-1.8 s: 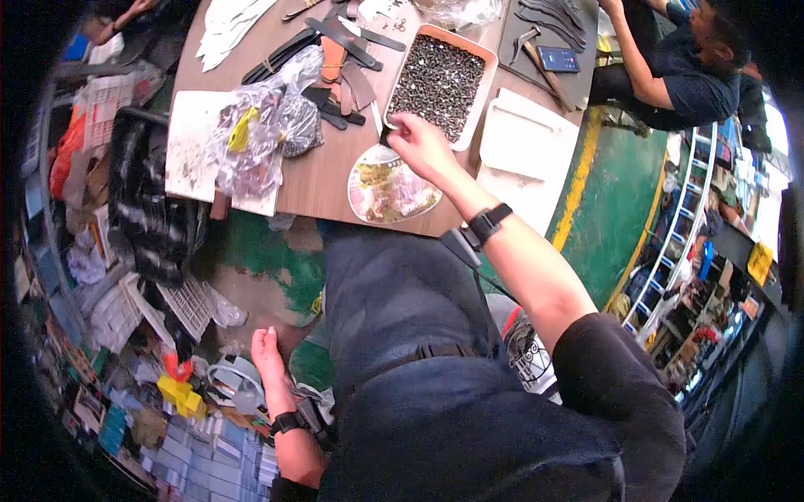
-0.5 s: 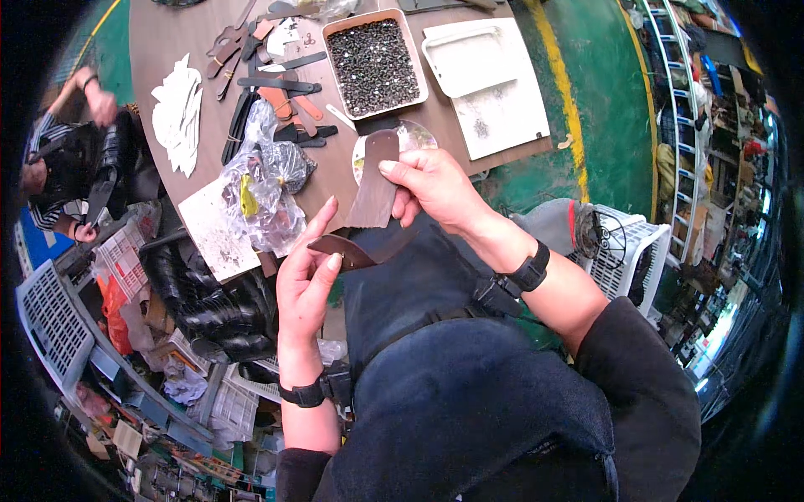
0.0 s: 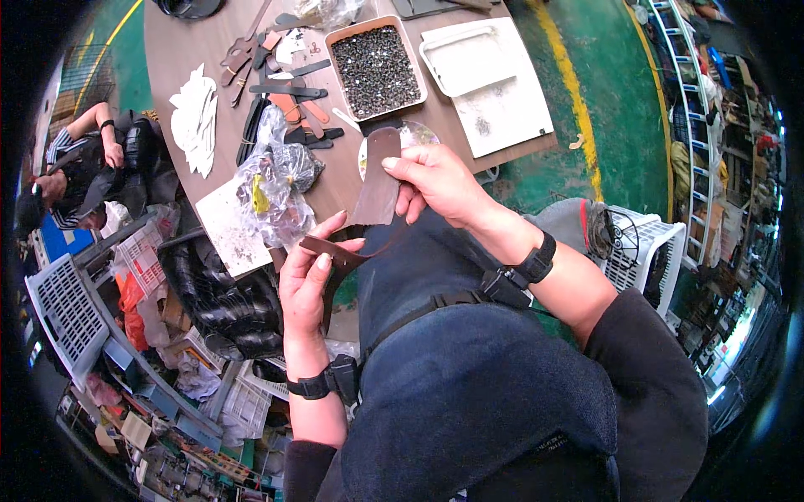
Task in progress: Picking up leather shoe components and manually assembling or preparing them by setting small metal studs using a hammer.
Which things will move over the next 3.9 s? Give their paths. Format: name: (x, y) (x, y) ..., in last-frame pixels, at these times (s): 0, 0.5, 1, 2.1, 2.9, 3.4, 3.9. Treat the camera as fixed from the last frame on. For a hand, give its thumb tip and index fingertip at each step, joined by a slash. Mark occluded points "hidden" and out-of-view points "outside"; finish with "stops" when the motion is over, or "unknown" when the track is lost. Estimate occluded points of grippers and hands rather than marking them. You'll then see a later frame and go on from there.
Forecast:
large perforated brown leather shoe upper: (344, 256) (356, 260) (350, 247) (369, 223) (615, 152) (704, 145) (738, 137)
short brown leather strap: (378, 177) (384, 180) (398, 189) (433, 218) (644, 161) (704, 173) (727, 171)
left hand: (327, 256)/(337, 232) (328, 238)/(335, 240) (310, 220)/(317, 227) (349, 178)/(353, 194) (617, 125)/(613, 122) (707, 131)/(705, 127) (738, 138)/(738, 135)
right hand: (388, 163)/(387, 184) (393, 162)/(387, 183) (393, 182)/(391, 195) (445, 197)/(452, 216) (671, 171)/(677, 165) (725, 185)/(727, 183) (746, 173)/(744, 175)

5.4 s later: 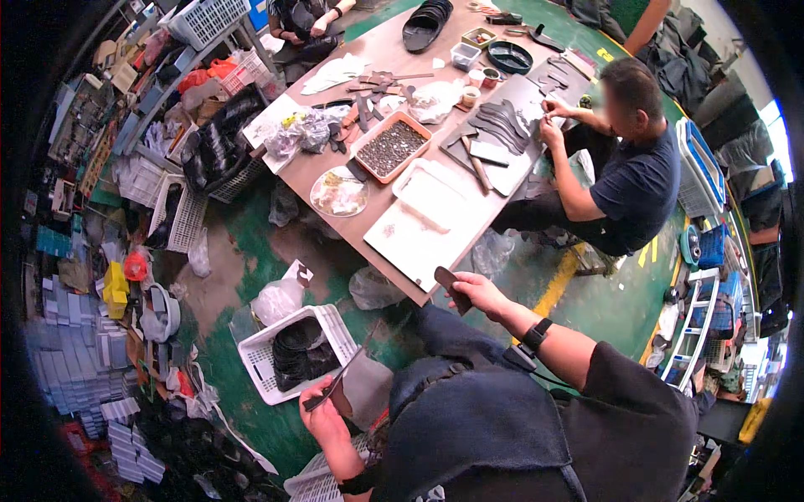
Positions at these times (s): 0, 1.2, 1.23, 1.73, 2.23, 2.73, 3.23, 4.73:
large perforated brown leather shoe upper: (334, 380) (204, 218) (204, 215) (207, 209) (208, 181) (208, 179) (210, 159) (216, 173)
short brown leather strap: (452, 289) (360, 130) stops
rubber-banded bundle of brown leather pieces: hidden hidden hidden hidden (359, 149) (362, 128) (338, 125) (356, 151)
long black leather strip: (373, 115) (373, 115) (373, 115) (373, 115) (373, 115) (373, 115) (373, 115) (390, 123)
left hand: (320, 392)/(318, 393) (198, 216)/(195, 216) (198, 214)/(196, 214) (199, 202)/(197, 207) (203, 175)/(200, 178) (202, 172)/(201, 173) (206, 153)/(203, 154) (212, 168)/(210, 168)
right hand: (456, 283)/(446, 277) (349, 214)/(354, 216) (346, 203)/(351, 205) (355, 125)/(369, 128) (365, 136)/(378, 137) (360, 122)/(359, 119) (341, 122)/(339, 114) (372, 119)/(373, 119)

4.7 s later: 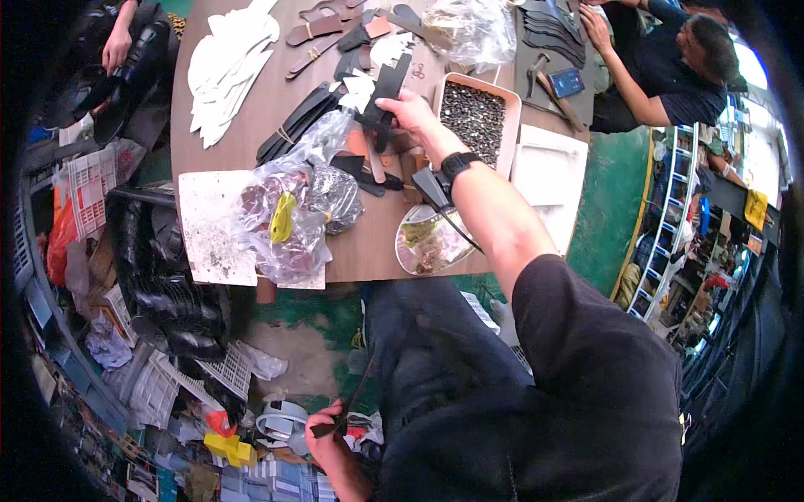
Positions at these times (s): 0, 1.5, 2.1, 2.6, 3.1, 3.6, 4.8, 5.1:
large perforated brown leather shoe upper: (344, 414) (362, 339) (351, 331) (348, 354) (417, 393) (525, 387) (552, 357) (577, 338)
short brown leather strap: (377, 122) (390, 280) (378, 284) (408, 318) (472, 368) (563, 372) (575, 333) (595, 314)
long black leather strip: (392, 83) (430, 198) (392, 118) (392, 118) (392, 118) (392, 118) (392, 118) hidden
left hand: (332, 419)/(328, 420) (329, 283)/(346, 286) (312, 288)/(327, 273) (325, 339)/(332, 329) (423, 359)/(423, 352) (560, 350)/(559, 334) (573, 322)/(573, 310) (596, 303)/(594, 293)
right hand: (380, 103)/(378, 100) (418, 196)/(406, 167) (371, 262)/(361, 279) (428, 307)/(400, 309) (491, 361)/(469, 358) (576, 370)/(559, 366) (600, 348)/(569, 344) (622, 340)/(596, 333)

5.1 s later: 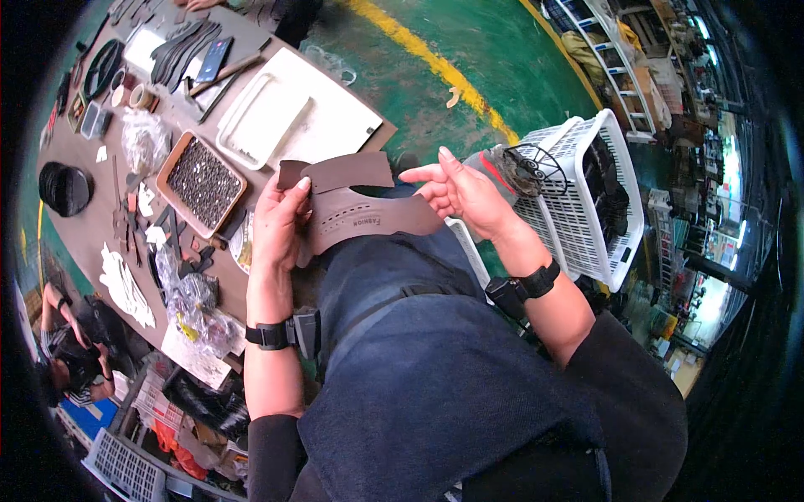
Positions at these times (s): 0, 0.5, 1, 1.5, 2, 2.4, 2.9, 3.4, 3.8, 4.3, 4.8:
large perforated brown leather shoe upper: (358, 217) (478, 87) (555, 27) (604, 15) (659, 58) (682, 93) (696, 160) (708, 217) (699, 246) (693, 268) (690, 286)
short brown leather strap: (349, 172) (478, 62) (581, 28) (617, 25) (669, 75) (687, 108) (698, 169) (709, 220) (696, 252) (692, 274) (690, 292)
left hand: (307, 177)/(307, 168) (453, 51)/(445, 50) (546, 2)/(545, 7) (606, 10)/(602, 10) (661, 59)/(660, 58) (685, 100)/(684, 100) (697, 166)/(697, 167) (707, 213)/(709, 213) (698, 249)/(698, 250) (694, 269)/(693, 270) (691, 289)/(689, 289)
right hand: (450, 141)/(411, 173) (508, 46)/(492, 47) (578, 17)/(569, 17) (613, 17)/(610, 19) (670, 73)/(667, 71) (689, 107)/(685, 105) (700, 168)/(697, 168) (708, 217)/(709, 223) (696, 250)/(695, 251) (693, 273)/(691, 273) (690, 292)/(689, 292)

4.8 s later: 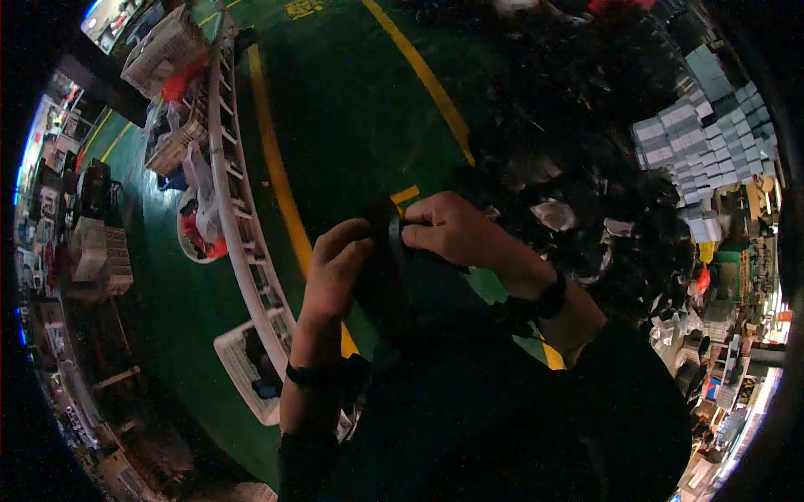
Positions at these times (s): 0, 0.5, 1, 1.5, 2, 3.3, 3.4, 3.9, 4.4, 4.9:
large perforated brown leather shoe upper: (383, 276) (279, 52) outside outside outside (150, 3) (142, 10) (113, 42) (86, 79) (64, 119)
short brown leather strap: (400, 232) hidden hidden hidden outside (150, 3) (143, 9) (114, 41) (87, 78) (64, 119)
left hand: (367, 238)/(366, 224) (273, 41)/(271, 44) outside outside outside (143, 8)/(145, 8) (137, 14)/(138, 14) (109, 46)/(110, 47) (84, 83)/(84, 83) (62, 123)/(62, 124)
right hand: (406, 236)/(416, 243) (288, 27)/(298, 33) outside outside outside (146, 6)/(147, 8) (140, 13)/(140, 14) (110, 45)/(111, 47) (84, 81)/(85, 82) (62, 123)/(63, 124)

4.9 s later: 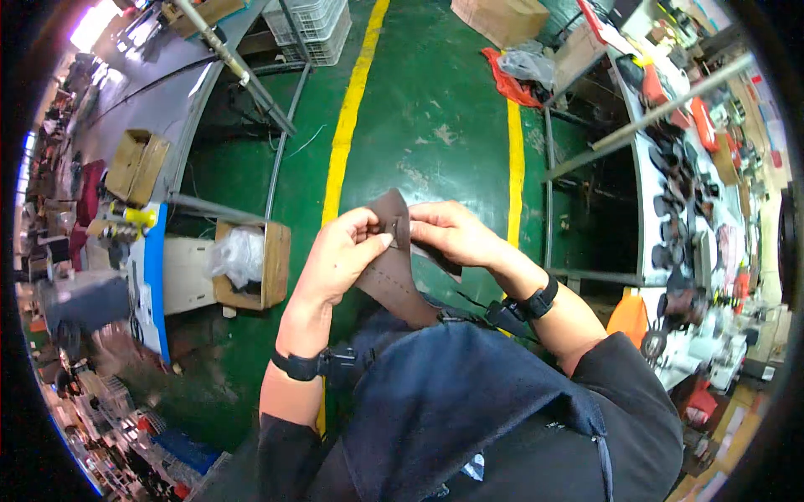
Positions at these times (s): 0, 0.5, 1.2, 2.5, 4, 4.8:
large perforated brown leather shoe upper: (392, 276) (401, 18) outside outside outside outside
short brown leather strap: (428, 251) (430, 13) outside outside outside outside
left hand: (391, 238)/(390, 231) (405, 7)/(402, 8) outside outside outside outside
right hand: (407, 224)/(398, 229) (422, 0)/(423, 8) outside outside outside outside

